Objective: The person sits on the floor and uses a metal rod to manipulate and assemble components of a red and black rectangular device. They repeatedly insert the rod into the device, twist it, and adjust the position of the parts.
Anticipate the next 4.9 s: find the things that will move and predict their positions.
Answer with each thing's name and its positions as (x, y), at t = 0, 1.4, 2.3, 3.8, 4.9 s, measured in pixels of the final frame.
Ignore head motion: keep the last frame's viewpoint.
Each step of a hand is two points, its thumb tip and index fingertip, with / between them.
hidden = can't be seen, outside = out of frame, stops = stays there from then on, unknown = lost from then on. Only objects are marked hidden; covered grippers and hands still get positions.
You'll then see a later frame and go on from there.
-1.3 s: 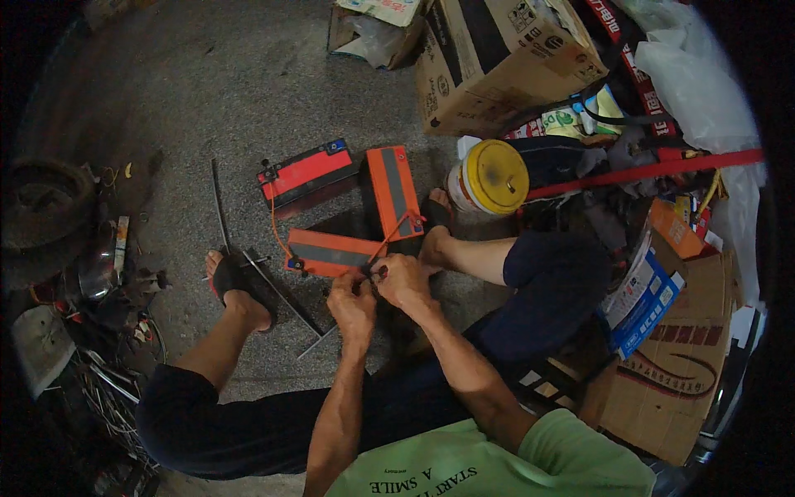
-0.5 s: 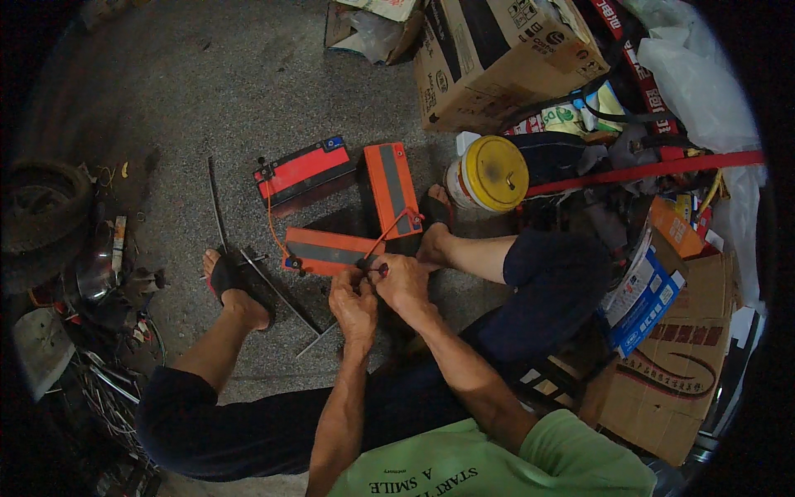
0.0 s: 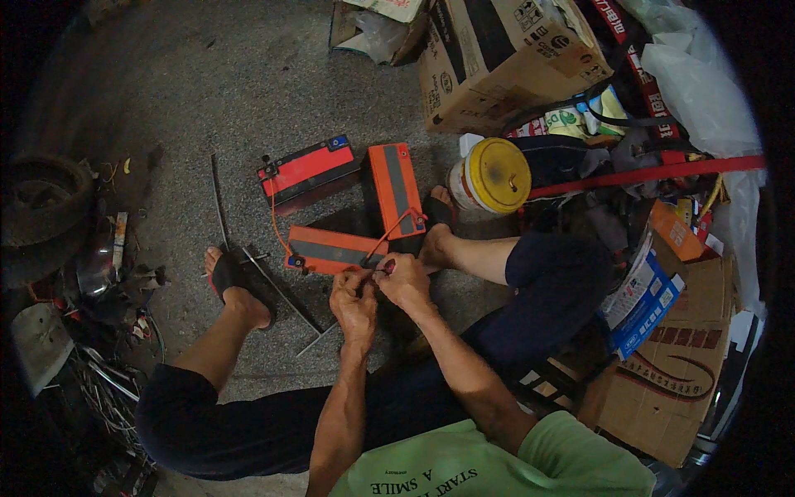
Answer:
red-handled screwdriver: (388, 266) (441, 271) (425, 280) (416, 276) (416, 278)
right hand: (375, 274)/(382, 267) (456, 231)/(440, 253) (424, 253)/(415, 267) (410, 288)/(420, 265) (415, 281)/(431, 272)

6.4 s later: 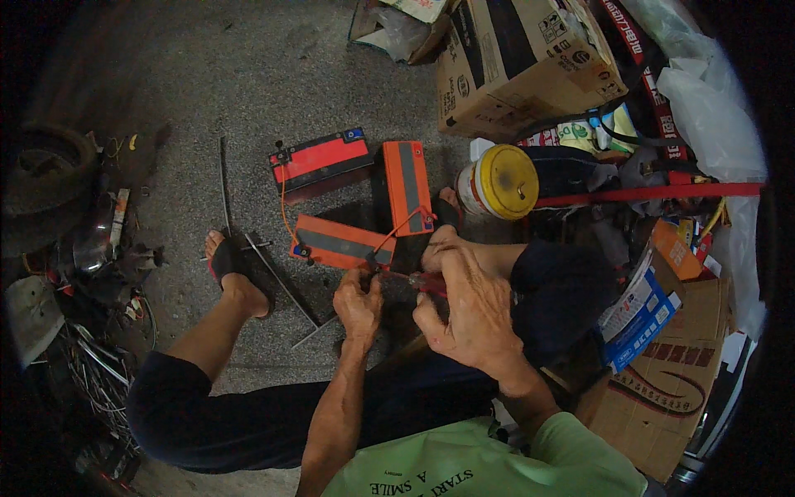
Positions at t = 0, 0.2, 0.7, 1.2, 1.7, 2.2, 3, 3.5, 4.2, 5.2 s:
red-handled screwdriver: (427, 283) (430, 282) (431, 284) (434, 279) (430, 280) (513, 223) (527, 210) (398, 308) (395, 301) (347, 315)
metal T-handle socket wrench: (286, 290) (286, 290) (286, 290) (286, 290) (286, 290) (286, 290) (286, 290) (277, 291) (275, 281) (464, 307)
left hand: (376, 277)/(368, 277) (375, 275)/(367, 275) (376, 277)/(367, 275) (381, 278)/(369, 275) (378, 276)/(366, 273) (374, 273)/(362, 273) (412, 248)/(422, 224) (275, 280)/(269, 284) (280, 272)/(269, 275) (402, 273)/(410, 279)
right hand: (416, 290)/(435, 267) (419, 281)/(435, 263) (419, 281)/(437, 268) (422, 279)/(441, 261) (416, 284)/(431, 265) (502, 221)/(514, 204) (508, 220)/(518, 207) (396, 309)/(403, 300) (400, 316)/(403, 305) (505, 341)/(496, 328)

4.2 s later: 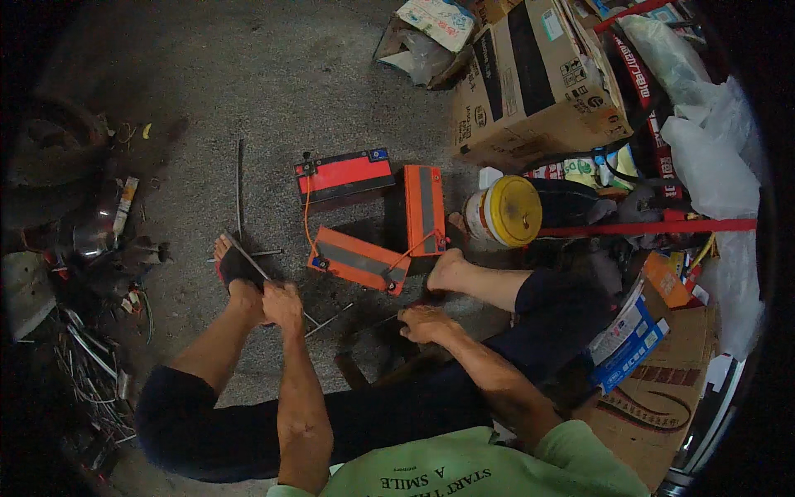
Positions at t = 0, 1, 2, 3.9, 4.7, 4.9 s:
red-handled screwdriver: (400, 318) (372, 327) stops
metal T-handle socket wrench: (280, 291) (472, 326) (471, 332) (470, 311) (470, 316) (464, 314)
left hand: (286, 282)/(274, 284) (415, 291)/(421, 297) (412, 298)/(419, 305) (459, 313)/(461, 300) (454, 321)/(456, 303) (451, 323)/(450, 302)
right hand: (402, 332)/(405, 322) (512, 356)/(503, 344) (502, 369)/(486, 345) (509, 322)/(487, 309) (489, 356)/(492, 332) (482, 364)/(478, 344)

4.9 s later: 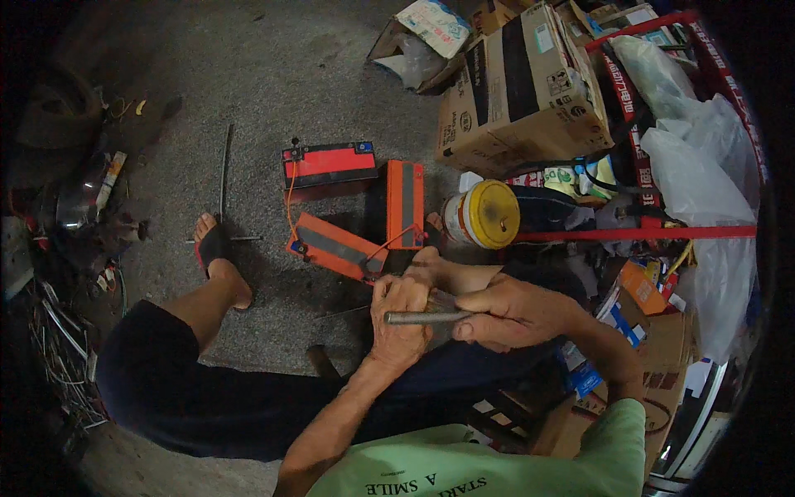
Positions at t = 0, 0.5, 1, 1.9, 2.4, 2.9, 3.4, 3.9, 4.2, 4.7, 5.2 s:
metal T-handle socket wrench: (442, 301) (444, 288) (433, 287) (431, 294) (430, 276) (431, 299) (415, 310) (498, 253) (508, 242) (511, 245) (504, 261)
left hand: (429, 312)/(429, 290) (428, 304)/(429, 287) (388, 288)/(384, 267) (369, 285)/(366, 260) (370, 282)/(367, 263) (372, 282)/(372, 269) (369, 286)/(368, 270) (366, 280)/(364, 265) (368, 284)/(365, 271) (421, 294)/(427, 259) (467, 293)/(477, 243)
right hand: (462, 344)/(457, 326) (477, 298)/(466, 316) (475, 307)/(461, 293) (470, 312)/(456, 300) (474, 298)/(462, 283) (483, 324)/(473, 303) (480, 350)/(464, 327) (542, 283)/(529, 260) (551, 265)/(537, 243) (552, 268)/(542, 250) (542, 281)/(535, 266)

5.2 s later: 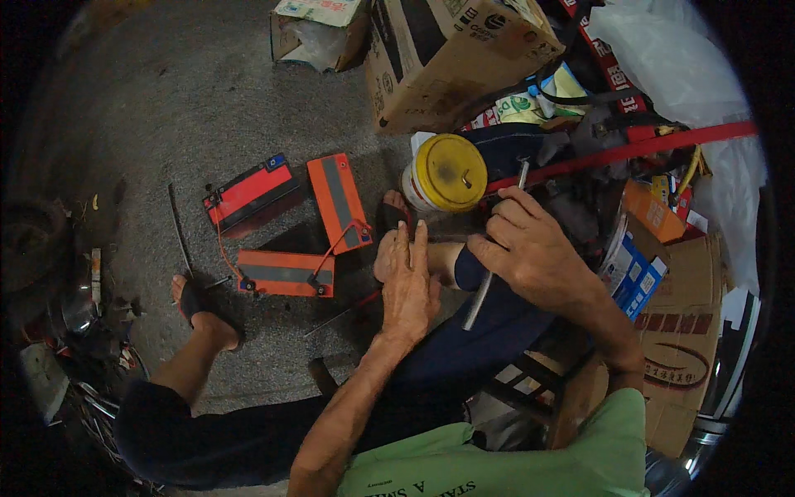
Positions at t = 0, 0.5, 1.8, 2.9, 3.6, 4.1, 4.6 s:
metal T-handle socket wrench: (452, 240) (451, 232) (445, 228) (444, 211) (447, 224) (442, 221) (440, 223)
left hand: (431, 279)/(420, 223) (442, 272)/(422, 219) (441, 262)/(418, 208) (433, 232)/(434, 204) (439, 238)/(437, 214) (433, 240)/(436, 211) (426, 238)/(431, 219)
right hand: (496, 259)/(482, 242) (513, 245)/(494, 230) (494, 249)/(476, 232) (503, 202)/(502, 181) (497, 231)/(483, 203) (494, 230)/(486, 203) (506, 223)/(477, 197)

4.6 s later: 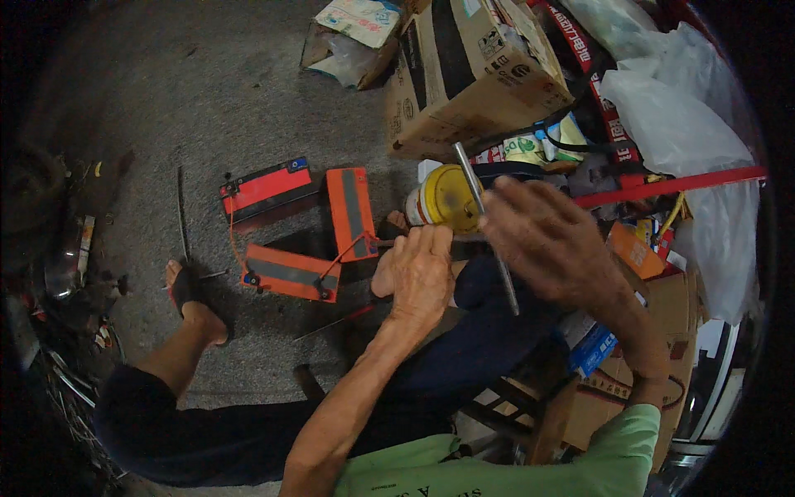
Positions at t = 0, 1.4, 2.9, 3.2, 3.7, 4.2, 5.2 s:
right hand: (520, 242)/(501, 217) (502, 233)/(507, 198) (536, 221)/(511, 200) (528, 224)/(510, 209) (488, 239)/(493, 212) (522, 258)/(504, 249) (499, 243)/(473, 227)

